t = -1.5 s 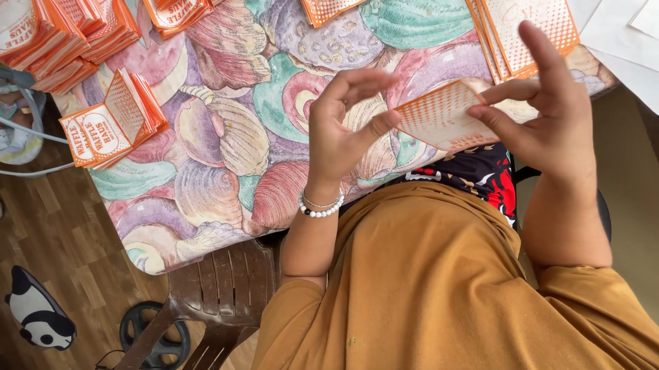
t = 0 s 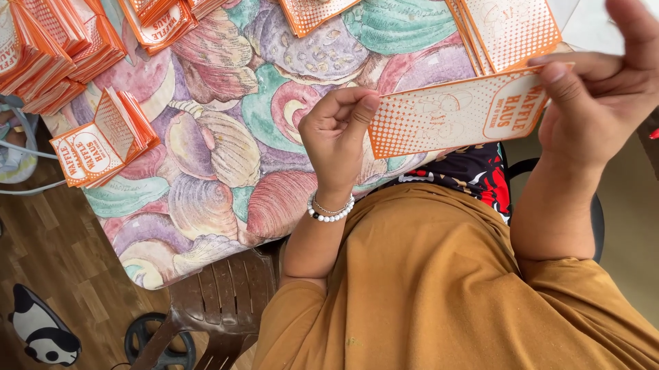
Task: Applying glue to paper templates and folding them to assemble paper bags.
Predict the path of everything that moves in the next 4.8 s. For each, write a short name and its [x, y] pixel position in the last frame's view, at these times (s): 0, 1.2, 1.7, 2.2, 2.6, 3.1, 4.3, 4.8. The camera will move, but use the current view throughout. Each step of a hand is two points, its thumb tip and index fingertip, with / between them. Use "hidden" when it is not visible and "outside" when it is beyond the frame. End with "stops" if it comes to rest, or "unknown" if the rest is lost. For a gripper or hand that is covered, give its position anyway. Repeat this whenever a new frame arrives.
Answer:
orange and white paper bag: [458, 111] [367, 68] [514, 27] [508, 38] [511, 54] [502, 61] [451, 29] [477, 27]
stack of orange and white paper bags: [510, 31] [510, 31] [510, 31] [498, 8] [503, 18] [498, 28] [469, 22] [485, 12]
left hand: [376, 99]/[372, 95] [299, 87]/[298, 86] [390, 72]/[389, 68] [486, 30]/[440, 12] [491, 27]/[438, 12] [474, 35]/outside [434, 36]/[430, 13] [450, 50]/outside
right hand: [553, 60]/[628, 1] [429, 93]/[430, 40] [529, 16]/[545, 1] outside outside [504, 2]/outside [499, 33]/outside [505, 46]/outside

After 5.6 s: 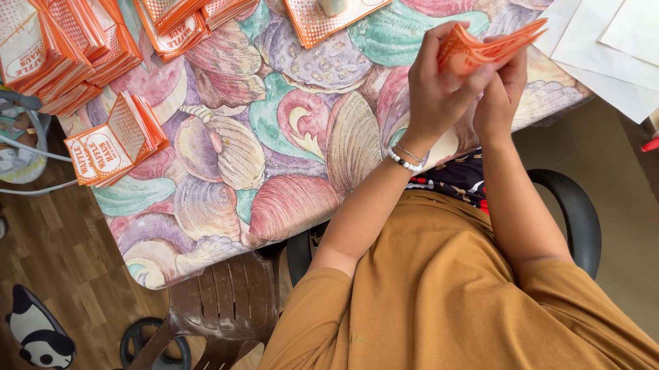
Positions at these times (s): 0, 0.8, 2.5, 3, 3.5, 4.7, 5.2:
stack of orange and white paper bags: [488, 47] [482, 49] outside outside outside hidden hidden
small bottle with green cap: [333, 6] [333, 6] outside outside [239, 7] hidden hidden
Waffle Haus paper template: hidden hidden hidden hidden hidden [369, 81] [387, 94]
left hand: [481, 71]/[462, 30] [444, 68]/[440, 61] [349, 3]/outside outside [251, 4]/outside [294, 2]/[280, 17] unknown

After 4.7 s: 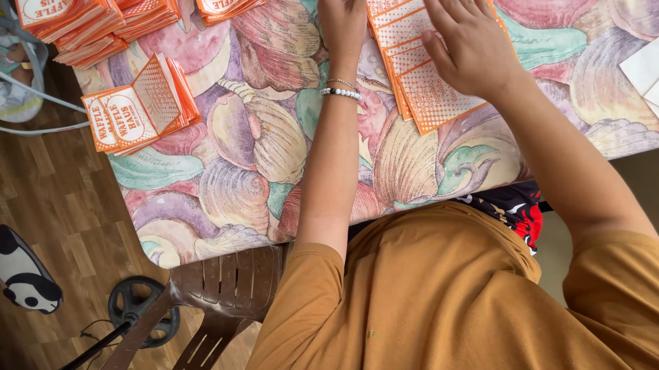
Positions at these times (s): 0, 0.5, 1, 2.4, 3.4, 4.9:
Waffle Haus paper template: [451, 87] [463, 103] [476, 159] [507, 142] [431, 104] [477, 106]
Waffle Haus paper template: hidden hidden hidden hidden [395, 145] [593, 113]
Waffle Haus paper template: hidden hidden hidden hidden [412, 174] [456, 173]
Waffle Haus paper template: hidden hidden hidden hidden [341, 149] [384, 142]
Waffle Haus paper template: hidden hidden hidden hidden [296, 136] [314, 161]
right hand: [425, 35]/outside [427, 58]/[418, 21] [435, 88]/[428, 48] [490, 170]/[498, 170] [440, 129]/[439, 120] [486, 123]/[485, 115]

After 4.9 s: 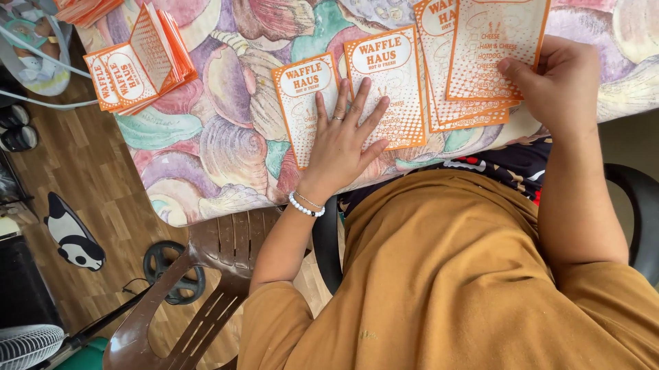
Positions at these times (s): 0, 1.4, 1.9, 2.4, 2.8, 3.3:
Waffle Haus paper template: [496, 41] [620, 29] [647, 3] outside outside [616, 2]
Waffle Haus paper template: [468, 123] [453, 60] stops
left hand: [390, 139]/[387, 95] [465, 152]/[483, 113] [598, 130]/[625, 75] [603, 137]/[621, 78] outside [527, 52]/outside
right hand: [507, 62]/[505, 53] [645, 29]/outside outside outside [646, 55]/outside [617, 49]/[617, 30]

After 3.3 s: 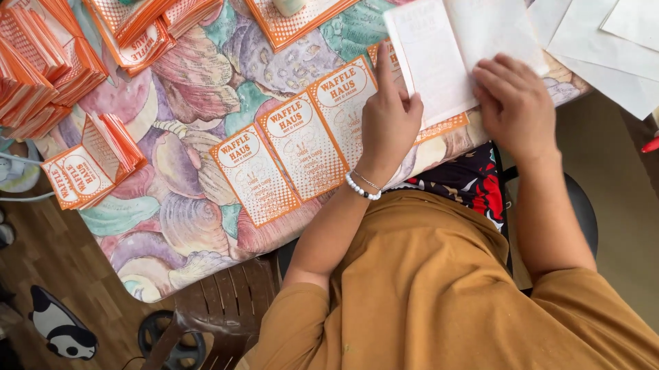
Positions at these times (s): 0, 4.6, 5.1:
Waffle Haus paper template: [463, 53] [470, 71] [491, 62]
left hand: [413, 98]/[381, 45] [462, 111]/[479, 81] [454, 96]/[462, 63]

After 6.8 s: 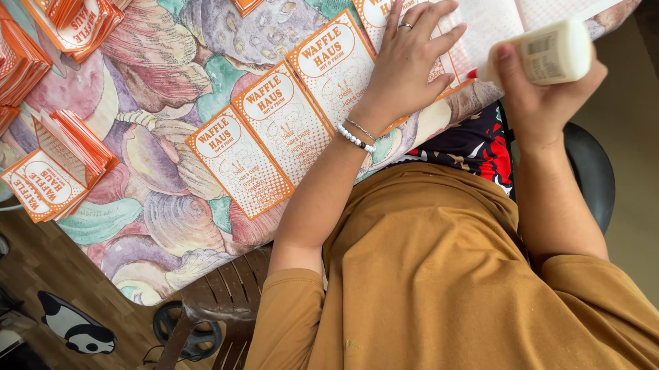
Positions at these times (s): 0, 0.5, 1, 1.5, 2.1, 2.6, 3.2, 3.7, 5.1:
white glue bottle with red nozzle: [541, 56] [573, 44] [579, 44] [580, 45] [608, 35] [614, 35] [619, 34] outside [648, 68]
Waffle Haus paper template: [507, 21] [502, 27] [503, 30] [502, 33] [503, 29] [505, 32] [509, 30] hidden [514, 22]
right hand: [506, 51]/[568, 49] [535, 40]/[599, 42] [542, 38]/[612, 36] [544, 39]/[614, 34] [572, 21]/[624, 18] [583, 10]/outside [590, 9]/outside outside [623, 53]/[641, 56]

